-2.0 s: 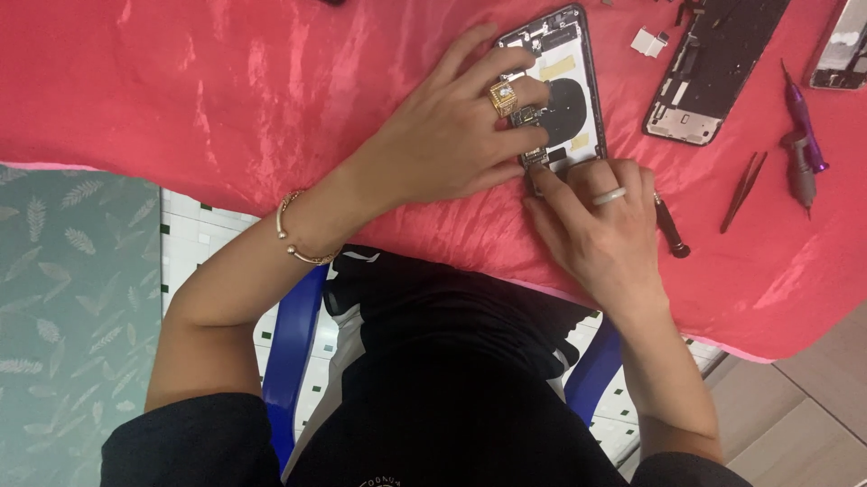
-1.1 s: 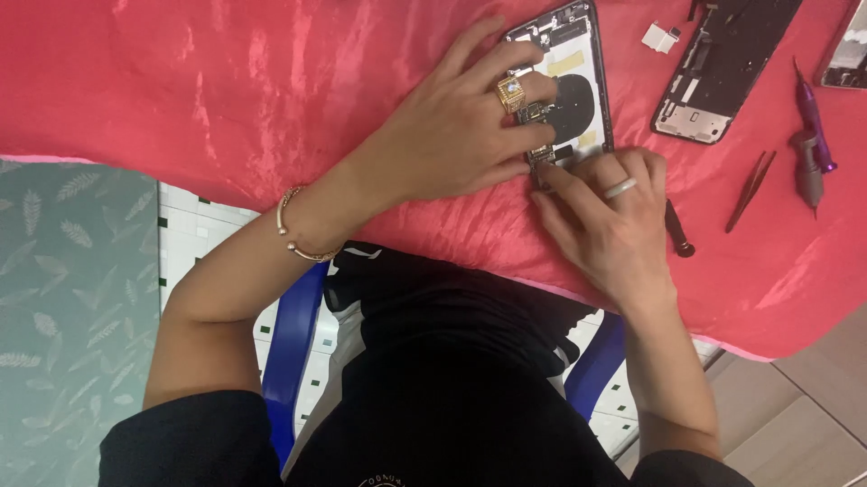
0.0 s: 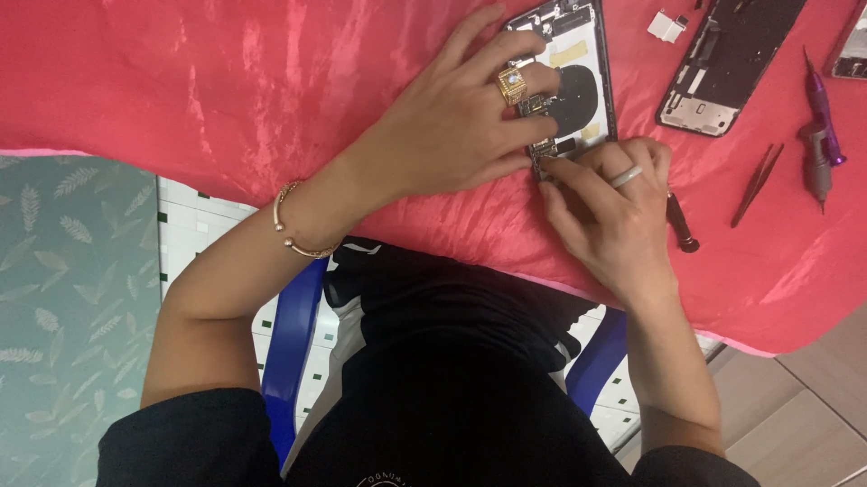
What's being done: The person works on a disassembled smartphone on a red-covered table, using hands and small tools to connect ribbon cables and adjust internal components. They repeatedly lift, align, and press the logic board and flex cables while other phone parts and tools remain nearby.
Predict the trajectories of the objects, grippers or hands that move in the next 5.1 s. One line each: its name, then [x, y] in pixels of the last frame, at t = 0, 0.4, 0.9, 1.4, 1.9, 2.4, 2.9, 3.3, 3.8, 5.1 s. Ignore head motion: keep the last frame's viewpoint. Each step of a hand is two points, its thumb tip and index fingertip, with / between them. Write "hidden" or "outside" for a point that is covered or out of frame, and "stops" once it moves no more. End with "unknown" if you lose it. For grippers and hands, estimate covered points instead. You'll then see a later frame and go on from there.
right hand: [544, 174]/[546, 163] [548, 167]/[543, 158] [553, 171]/[553, 162] [550, 175]/[543, 161] [554, 170]/[547, 159] [557, 170]/[552, 156] [548, 173]/[546, 158] [550, 169]/[545, 160] [556, 160]/[546, 156] [557, 168]/[546, 159]

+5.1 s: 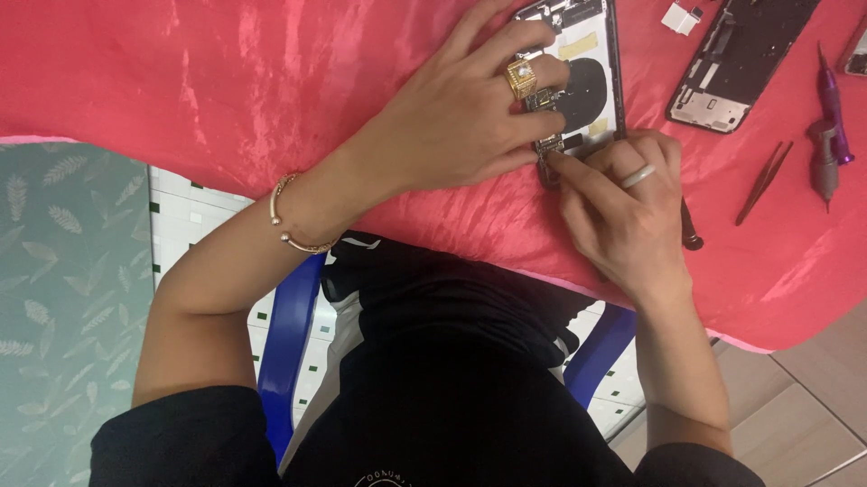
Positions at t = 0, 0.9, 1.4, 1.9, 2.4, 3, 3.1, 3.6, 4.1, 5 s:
open smartphone chassis with black charging coil: [574, 81] [573, 80] [552, 56] [577, 77] [650, 157] [656, 193] [653, 193] [633, 190] [634, 167] [607, 158]
left hand: [544, 147]/[545, 123] [547, 147]/[541, 122] [554, 132]/[542, 97] [548, 61]/outside [611, 130]/[594, 73] [605, 225]/[615, 106] [604, 224]/[606, 113] [561, 228]/[592, 107] [557, 230]/[569, 169] [546, 197]/[554, 185]
right hand: [566, 165]/[555, 155] [567, 168]/[561, 157] [608, 138]/[639, 98] [629, 146]/[647, 109] [656, 210]/[687, 145] [668, 230]/[693, 175] [662, 232]/[693, 178] [651, 223]/[676, 167] [656, 214]/[686, 147] [629, 203]/[650, 156]

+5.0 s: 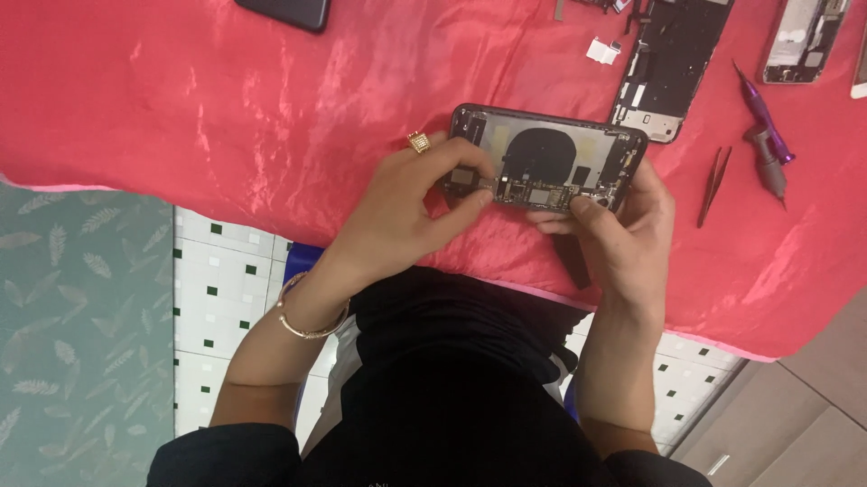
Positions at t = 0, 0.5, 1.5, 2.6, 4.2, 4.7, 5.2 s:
open smartphone chassis with black charging coil: [542, 161] [541, 159] [552, 164] [491, 135] [549, 119] stops
left hand: [488, 193]/[496, 184] [487, 190]/[496, 182] [478, 177]/[462, 156] [441, 157]/[447, 146] unknown
right hand: [571, 200]/[585, 159] [567, 195]/[580, 155] [580, 198]/[597, 158] [466, 159]/[464, 162] [694, 342]/[663, 337] unknown

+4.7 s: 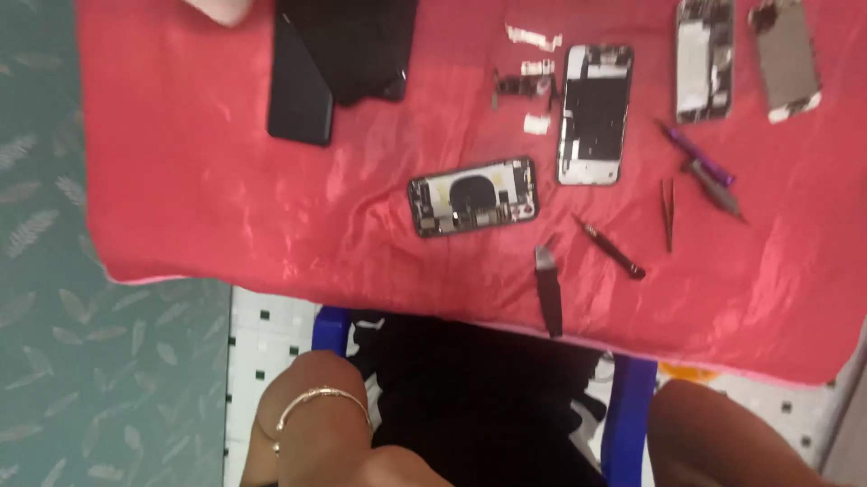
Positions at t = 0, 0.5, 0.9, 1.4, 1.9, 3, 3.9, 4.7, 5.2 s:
open smartphone chassis with black charging coil: [473, 196] [473, 196] [471, 222] [460, 239] [480, 206] [485, 218] [494, 229] stops

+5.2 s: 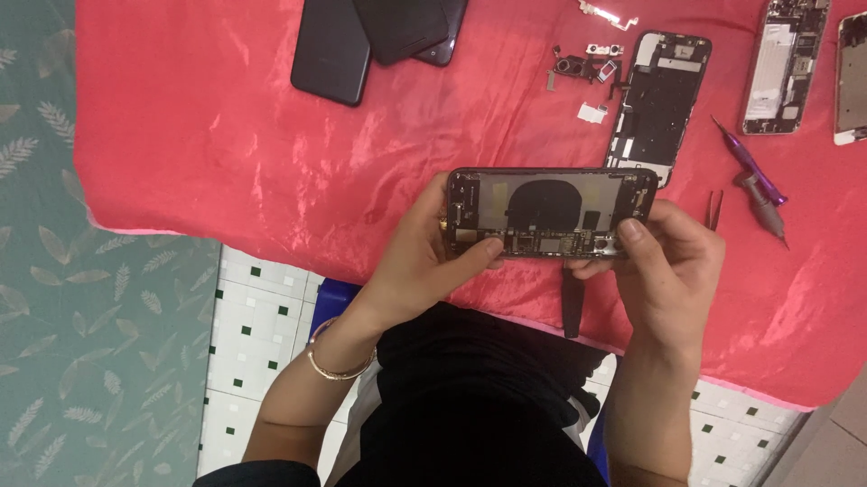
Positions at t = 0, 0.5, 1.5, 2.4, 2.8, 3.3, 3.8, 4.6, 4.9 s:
open smartphone chassis with black charging coil: [549, 212] [537, 209] [531, 224] [551, 241] [545, 237] [528, 226] [540, 229] stops
left hand: [499, 242]/[492, 197] [488, 236]/[479, 187] [518, 256]/[542, 244] [545, 273]/[572, 269] [534, 267]/[559, 255] [505, 252]/[520, 219] [513, 254]/[531, 239] [519, 248]/[535, 245] [524, 248]/[538, 257]
right hand: [625, 225]/[614, 208] [611, 237]/[611, 206] [598, 262]/[604, 217] [582, 263]/[592, 224] [578, 264]/[590, 224] [625, 271]/[659, 229] [570, 309]/[587, 287] [567, 307]/[575, 284] [571, 308]/[576, 286]

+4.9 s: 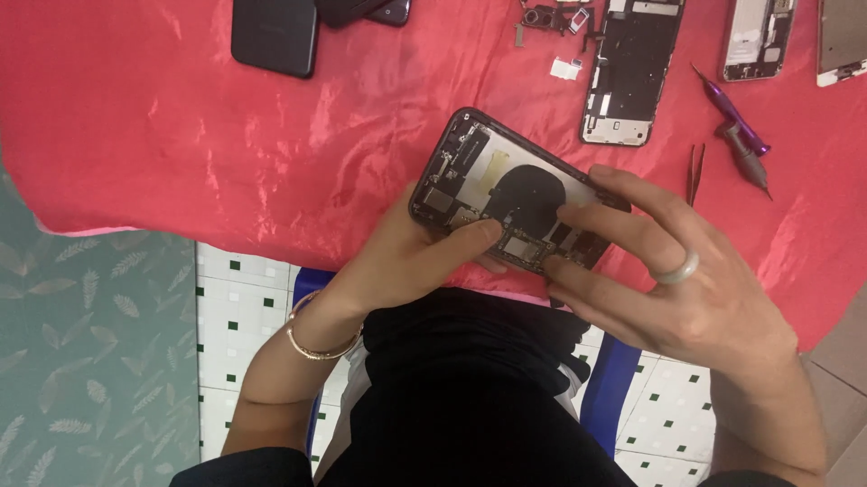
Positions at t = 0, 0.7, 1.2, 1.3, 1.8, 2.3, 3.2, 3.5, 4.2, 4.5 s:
open smartphone chassis with black charging coil: [520, 199] [521, 206] [520, 216] [520, 217] [520, 220] [517, 220] [514, 237] stops
left hand: [499, 223]/[516, 230] [497, 235]/[509, 250] [497, 244]/[517, 232] [496, 248]/[519, 233] [497, 250]/[517, 249] [495, 252]/[499, 270] [495, 276]/[456, 305] [495, 275]/[465, 301] [498, 269]/[505, 279] [493, 270]/[512, 266]
right hand: [554, 282]/[558, 258] [551, 286]/[568, 269] [552, 291]/[572, 281] [553, 291]/[572, 281] [552, 290]/[568, 279] [550, 284]/[564, 277] [551, 302]/[560, 298] stops

